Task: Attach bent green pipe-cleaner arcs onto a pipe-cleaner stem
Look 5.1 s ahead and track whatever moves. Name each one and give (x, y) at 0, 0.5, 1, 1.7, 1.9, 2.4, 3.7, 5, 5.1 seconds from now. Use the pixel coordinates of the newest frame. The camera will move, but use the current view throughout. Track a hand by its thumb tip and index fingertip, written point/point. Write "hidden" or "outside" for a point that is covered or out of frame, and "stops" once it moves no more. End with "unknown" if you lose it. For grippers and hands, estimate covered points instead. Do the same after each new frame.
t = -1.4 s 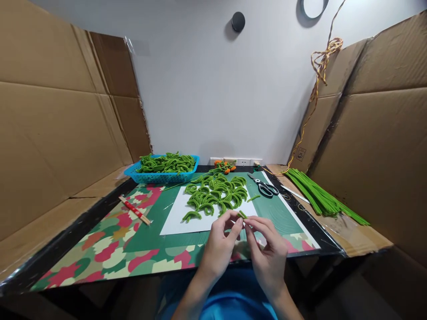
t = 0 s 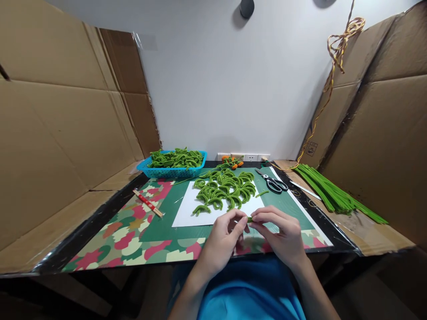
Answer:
small bent green pipe-cleaner arc: (249, 220) (248, 221) (243, 217) (243, 217) (244, 217) (245, 221) (242, 233) (242, 235) (243, 239)
left hand: (249, 216)/(249, 223) (250, 219)/(247, 223) (246, 219)/(244, 220) (246, 220)/(244, 223) (245, 220)/(245, 221) (245, 220)/(243, 226) (240, 234)/(237, 236) (241, 234)/(238, 238) (244, 238)/(240, 243)
right hand: (254, 223)/(252, 223) (253, 223)/(247, 223) (248, 219)/(247, 226) (248, 219)/(247, 227) (249, 219)/(247, 226) (255, 227)/(245, 219) (246, 241)/(248, 249) (245, 236)/(246, 243) (247, 242)/(248, 251)

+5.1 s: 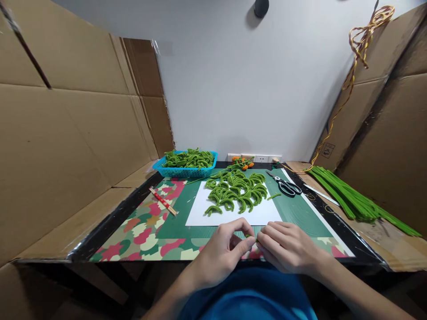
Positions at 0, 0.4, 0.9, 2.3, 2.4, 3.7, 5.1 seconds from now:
small bent green pipe-cleaner arc: (257, 240) (258, 231) (252, 229) (216, 213) (218, 212) (228, 218) (233, 218)
left hand: (258, 239)/(253, 244) (246, 236)/(260, 237) (254, 229)/(249, 233) (221, 217)/(213, 219) (221, 216)/(214, 219) (228, 221)/(223, 224) (232, 218)/(230, 223)
right hand: (261, 244)/(262, 253) (257, 225)/(269, 248) (259, 231)/(258, 238) (322, 223)/(314, 210) (308, 224)/(296, 212) outside/(264, 317) (312, 304)/(288, 274)

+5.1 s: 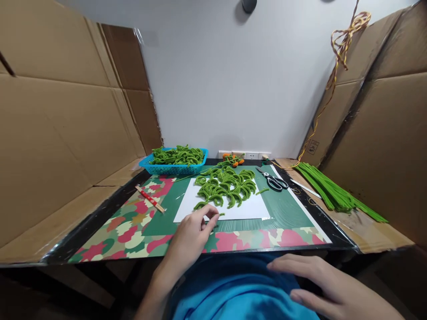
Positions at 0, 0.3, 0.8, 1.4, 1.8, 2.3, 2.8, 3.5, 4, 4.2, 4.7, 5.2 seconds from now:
small bent green pipe-cleaner arc: (220, 215) (228, 211) (223, 216) (223, 209) (222, 223) (226, 230) (228, 227) (229, 225) (226, 226) stops
left hand: (219, 214)/(218, 219) (225, 211)/(225, 217) (223, 217)/(221, 222) (221, 213)/(220, 216) (222, 224)/(218, 232) (226, 233)/(220, 243) (225, 230)/(223, 238) (227, 228)/(224, 237) (226, 229)/(223, 232) (226, 230)/(222, 232) (226, 228)/(221, 228) (227, 231)/(222, 228)
right hand: (291, 290)/(271, 265) (232, 212)/(228, 214) (228, 217)/(225, 223) (226, 210)/(228, 219) (226, 224)/(227, 235) (232, 230)/(232, 241) (232, 228)/(232, 239) (233, 228)/(235, 237) (232, 226)/(233, 236) (232, 226)/(231, 235) (230, 227)/(230, 236) (229, 227)/(231, 238)

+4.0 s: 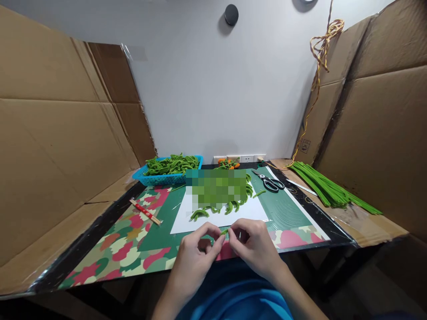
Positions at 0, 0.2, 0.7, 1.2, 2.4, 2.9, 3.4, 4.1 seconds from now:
small bent green pipe-cleaner arc: (225, 233) (225, 231) (224, 232) (224, 232) (225, 234) (219, 219) stops
left hand: (225, 236)/(222, 239) (225, 237)/(221, 239) (225, 235)/(220, 235) (226, 238)/(221, 236) (226, 238)/(223, 239) (214, 221)/(216, 224) stops
right hand: (231, 232)/(233, 242) (231, 233)/(231, 241) (229, 234)/(230, 243) (228, 234)/(230, 245) (229, 235)/(232, 249) (294, 200)/(290, 199) (322, 199)/(322, 196) (320, 200)/(324, 196)

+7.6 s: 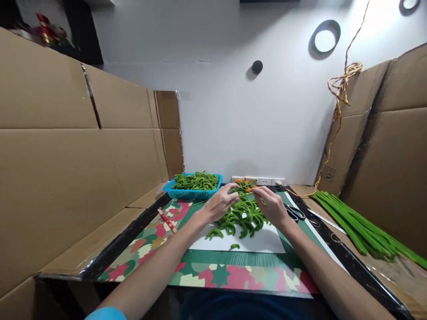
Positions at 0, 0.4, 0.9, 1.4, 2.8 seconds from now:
right hand: (255, 194)/(248, 192) (246, 201)/(239, 200) (254, 197)/(246, 194) (253, 197)/(245, 195) (248, 196)/(247, 195)

